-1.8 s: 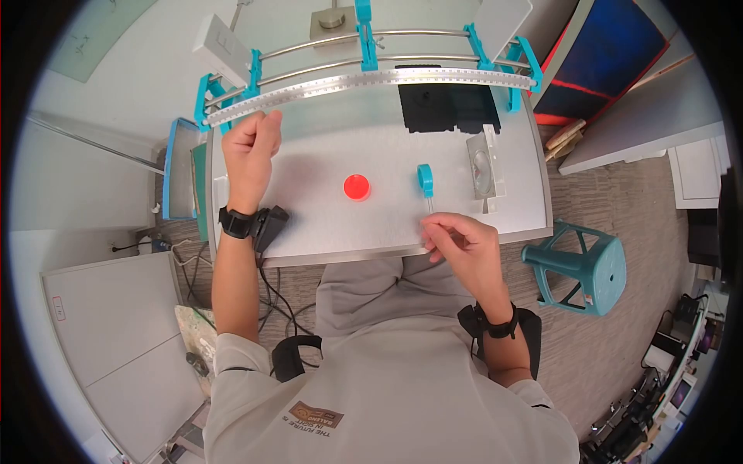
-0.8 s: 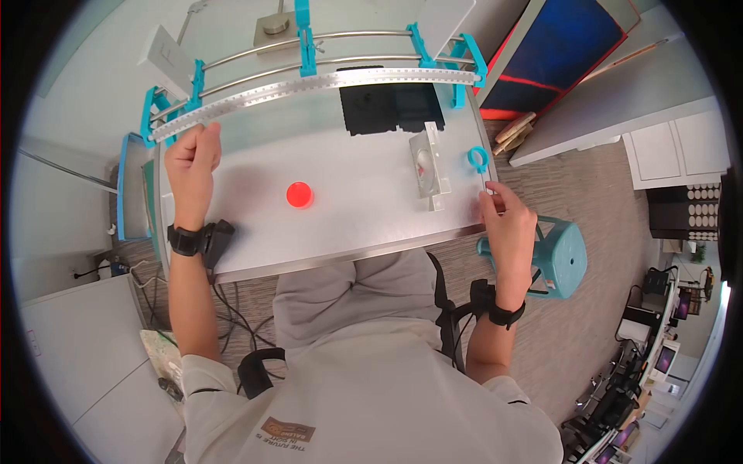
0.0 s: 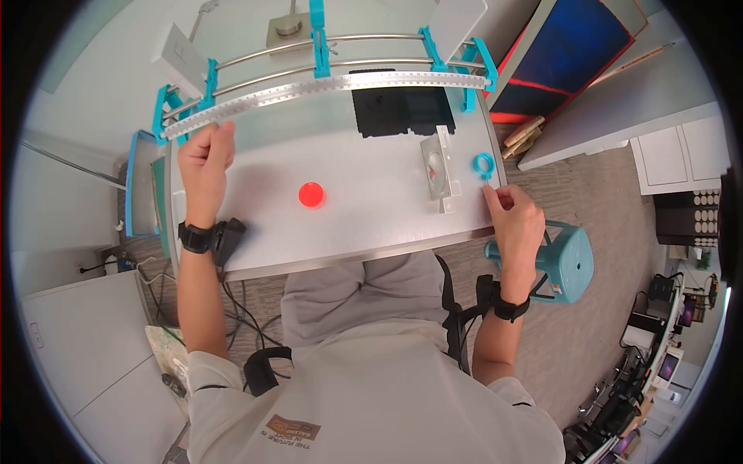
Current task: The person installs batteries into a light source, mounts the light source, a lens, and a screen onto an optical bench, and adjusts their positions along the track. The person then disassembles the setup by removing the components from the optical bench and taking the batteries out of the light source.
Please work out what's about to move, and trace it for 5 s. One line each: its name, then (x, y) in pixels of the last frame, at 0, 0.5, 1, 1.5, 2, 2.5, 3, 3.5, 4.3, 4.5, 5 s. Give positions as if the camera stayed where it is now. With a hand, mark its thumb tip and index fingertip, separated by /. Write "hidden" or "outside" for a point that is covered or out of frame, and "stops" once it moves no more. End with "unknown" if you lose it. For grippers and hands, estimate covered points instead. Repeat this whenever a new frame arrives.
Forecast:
clear plastic holder with round lens: (439, 169) (439, 169) (447, 187) stops
round red cap: (311, 195) (311, 195) (311, 195) (311, 195) (311, 195) (310, 196) (463, 184) (458, 181) stops
right hand: (491, 191)/(500, 197) (447, 187)/(467, 169) (458, 196)/(481, 181) (431, 209)/(469, 172) (437, 203)/(471, 164) (315, 216)/(311, 182) (455, 198)/(467, 171) (458, 197)/(467, 168) (412, 115)/(410, 105) (356, 53)/(356, 47) (342, 52)/(340, 49)

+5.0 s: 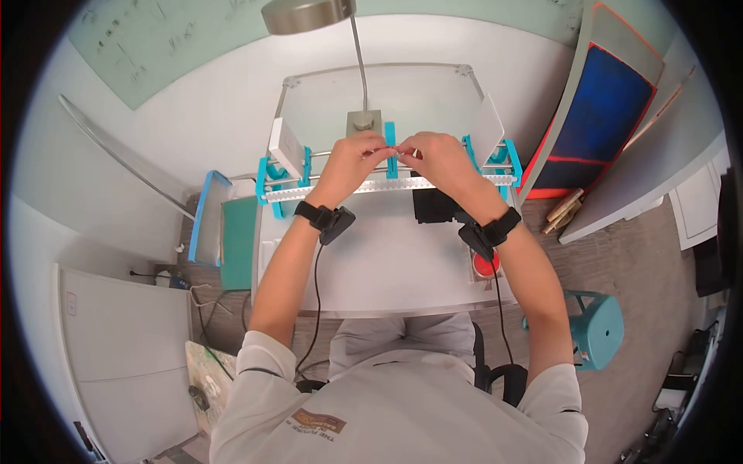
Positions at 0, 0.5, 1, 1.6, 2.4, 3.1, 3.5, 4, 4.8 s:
teal ring lens on a metal rod: (390, 133) (390, 133) (390, 133) (390, 133) (376, 135) (400, 246) (397, 249) (406, 254) (406, 254)
flat white screen: (489, 130) (489, 130) (489, 130) (489, 130) (489, 130) (489, 130) (489, 130) (489, 130) (501, 115)
left hand: (391, 153)/(388, 151) (387, 153)/(388, 148) (391, 151)/(387, 151) (390, 152)/(389, 149) (382, 152)/(388, 148) (387, 150)/(391, 146) (389, 151)/(393, 148) (392, 159)/(393, 145) (402, 179)/(399, 134)
right hand: (406, 157)/(405, 154) (407, 155)/(407, 152) (404, 158)/(406, 156) (404, 159)/(405, 155) (382, 151)/(374, 120) (398, 252)/(414, 245) (395, 259)/(411, 250) (445, 210)/(465, 207) (505, 125)/(516, 144)

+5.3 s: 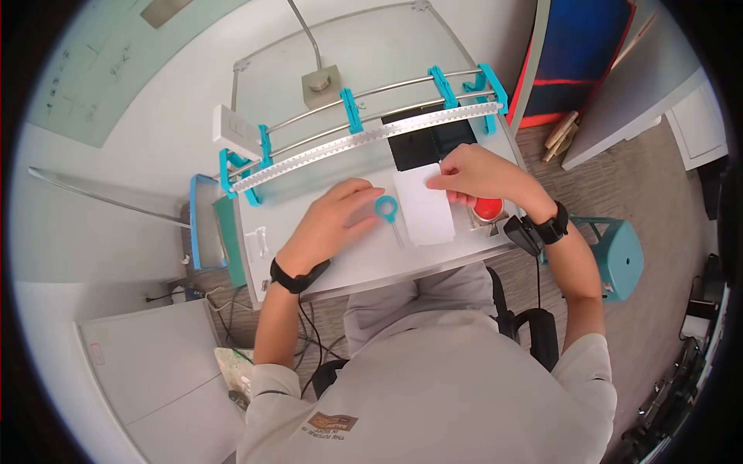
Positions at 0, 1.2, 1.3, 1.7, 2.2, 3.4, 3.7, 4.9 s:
white light source box with red switch: (238, 132) (238, 132) (238, 132) (238, 132) (238, 132) (289, 198) (340, 211) (329, 221)
small white battery cover: hidden hidden hidden hidden hidden hidden (353, 232) (338, 242)
left hand: (372, 220)/(381, 193) (387, 226)/(395, 202) (387, 225)/(396, 202) (384, 226)/(399, 198) (288, 205)/(285, 186) (311, 223)/(300, 185) (360, 223)/(342, 198) (327, 215)/(331, 202)
right hand: (431, 183)/(452, 196) (450, 263)/(438, 230) (455, 256)/(439, 229) (463, 248)/(440, 229) (462, 248)/(439, 230) (435, 242)/(421, 223) (383, 238)/(375, 214) (365, 263)/(353, 225)

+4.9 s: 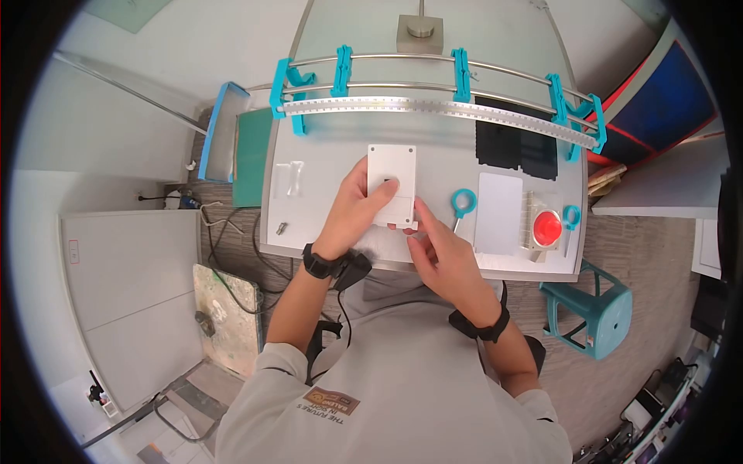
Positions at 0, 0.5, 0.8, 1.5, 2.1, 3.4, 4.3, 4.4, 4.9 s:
white light source box with red switch: (391, 186) (398, 186) (407, 185) (401, 184) (382, 186) (383, 188) (404, 198) (404, 200) (401, 207)
small white battery cover: (392, 211) (396, 210) (403, 210) (441, 192) (418, 225) (437, 233) hidden hidden hidden
red battery: hidden hidden hidden (399, 199) (383, 201) (385, 203) (387, 222) (388, 221) (397, 217)
red battery: hidden hidden hidden (400, 206) (383, 207) (385, 210) hidden hidden hidden
left hand: (391, 178)/(397, 163) (375, 164)/(405, 161) (381, 169)/(396, 164) (379, 169)/(401, 163) (359, 172)/(384, 163) (361, 172)/(386, 165) (380, 188)/(400, 179) (382, 192)/(402, 183) (390, 198)/(409, 180)
right hand: (412, 244)/(418, 200) (416, 239)/(428, 197) (412, 226)/(416, 197) (444, 210)/(448, 191) (433, 233)/(429, 219) (438, 246)/(436, 217) (411, 239)/(389, 224) (410, 239)/(392, 227) (407, 224)/(401, 215)

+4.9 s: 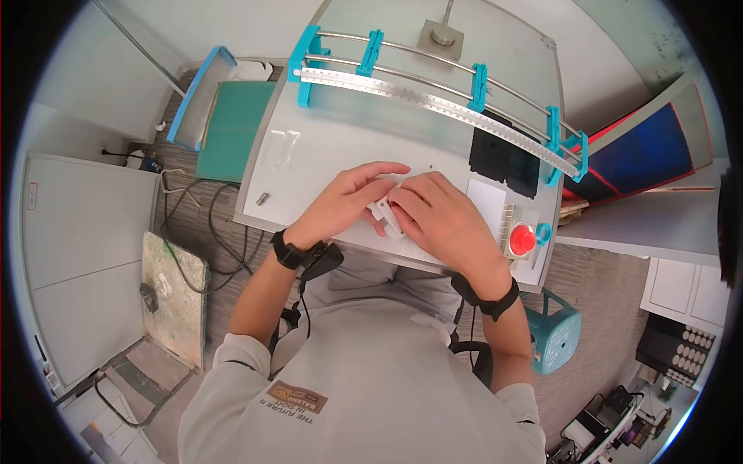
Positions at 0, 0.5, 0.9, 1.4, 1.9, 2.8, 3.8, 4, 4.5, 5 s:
white light source box with red switch: (398, 195) (405, 189) (407, 180) (405, 169) (384, 157) (385, 154) (406, 162) (404, 165) (392, 157) (370, 174)
red battery: (391, 204) (390, 198) (390, 193) (399, 202) (406, 209) (414, 219) hidden hidden (411, 222) (415, 224)
red battery: hidden hidden hidden hidden (377, 176) (375, 174) (389, 183) (388, 184) (407, 181) (411, 216)
left hand: (390, 184)/(408, 171) (390, 188)/(407, 164) (386, 182)/(399, 149) (380, 172)/(391, 143) (360, 158)/(369, 133) (357, 154)/(367, 130) (374, 176)/(384, 142) (375, 178)/(385, 146) (365, 168)/(374, 137) (352, 197)/(353, 156)
right hand: (403, 212)/(401, 202) (407, 216)/(401, 200) (403, 204)/(401, 188) (401, 200)/(402, 183) (413, 196)/(412, 192) (420, 232)/(420, 211) (388, 199)/(394, 184) (389, 198)/(394, 184) (406, 192)/(409, 179) (411, 230)/(404, 217)

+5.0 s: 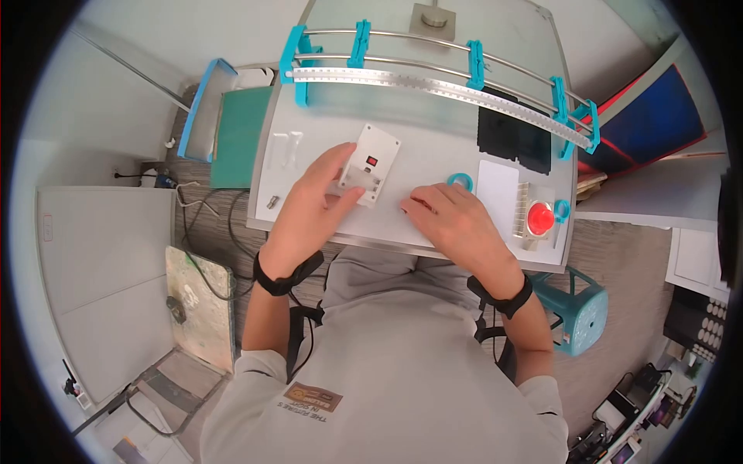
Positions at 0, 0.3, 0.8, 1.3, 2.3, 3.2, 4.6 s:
white light source box with red switch: (370, 166) (397, 152) (397, 152) (397, 152) (397, 152) (408, 177) (391, 179)
left hand: (359, 191)/(355, 149) (355, 213)/(359, 156) (398, 229)/(420, 194) (402, 225)/(420, 200) (415, 227)/(427, 200) (387, 220)/(408, 152) (368, 166)/(380, 125)
right hand: (424, 218)/(414, 206) (433, 225)/(429, 206) (434, 229)/(434, 198) (436, 232)/(442, 209) (456, 243)/(454, 226) (462, 238)/(463, 227) (463, 235)/(465, 226)

